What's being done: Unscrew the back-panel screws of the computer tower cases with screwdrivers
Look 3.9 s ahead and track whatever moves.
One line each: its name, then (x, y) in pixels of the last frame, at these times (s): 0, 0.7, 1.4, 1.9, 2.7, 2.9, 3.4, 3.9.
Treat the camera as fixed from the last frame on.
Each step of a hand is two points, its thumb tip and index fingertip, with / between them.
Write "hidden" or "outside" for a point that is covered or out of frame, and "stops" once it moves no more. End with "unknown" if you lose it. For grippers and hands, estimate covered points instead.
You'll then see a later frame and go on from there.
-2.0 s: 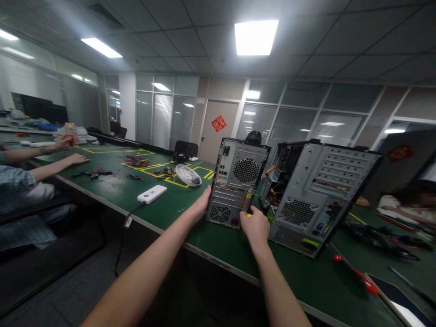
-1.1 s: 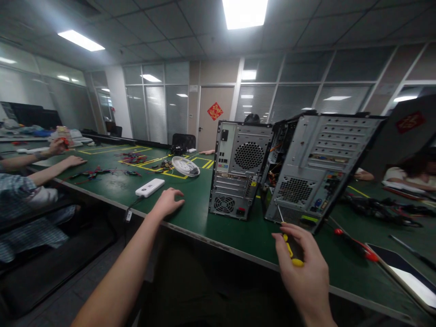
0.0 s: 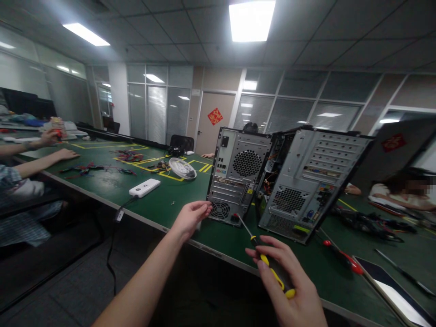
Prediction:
yellow and black screwdriver: (262, 253) (226, 247) (223, 245) (216, 241) stops
right hand: (260, 259)/(255, 252) (224, 256)/(220, 248) (222, 255)/(218, 246) (213, 249)/(210, 239) (210, 247)/(208, 237) stops

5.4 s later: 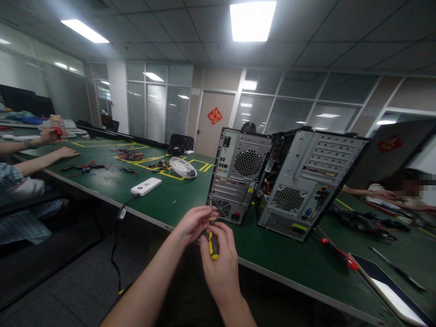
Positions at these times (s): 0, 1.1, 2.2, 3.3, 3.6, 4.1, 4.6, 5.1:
right hand: (207, 238)/(206, 227) (206, 258)/(199, 240) (204, 261)/(198, 239) (203, 248)/(205, 240) (205, 249)/(201, 234) (208, 260)/(200, 235) (209, 257)/(205, 237) (206, 254)/(206, 241)

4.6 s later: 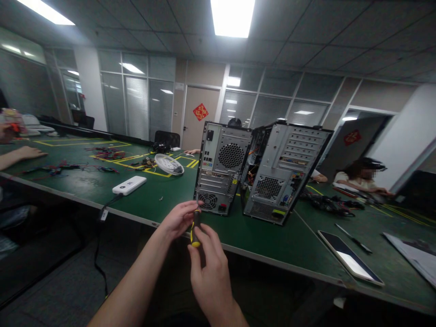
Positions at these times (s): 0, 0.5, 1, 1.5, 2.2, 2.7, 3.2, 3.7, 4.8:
left hand: (200, 206)/(202, 202) (199, 205)/(203, 202) (199, 207)/(202, 202) (199, 206)/(202, 201) (200, 207)/(204, 202) (199, 205)/(202, 203) (194, 178)/(199, 178) (197, 181)/(202, 186) (197, 181)/(202, 184)

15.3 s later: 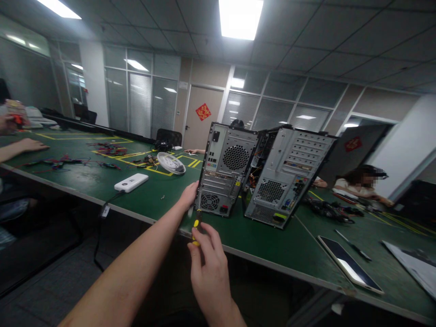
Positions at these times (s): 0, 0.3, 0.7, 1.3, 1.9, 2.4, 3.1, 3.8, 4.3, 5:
right hand: (197, 244)/(190, 230) (195, 243)/(191, 231) (194, 243)/(192, 232) (193, 242)/(192, 233) (195, 246)/(189, 230) (194, 244)/(192, 231) (191, 247)/(185, 231) (196, 249)/(186, 231) (203, 256)/(184, 232) (200, 254)/(184, 234)

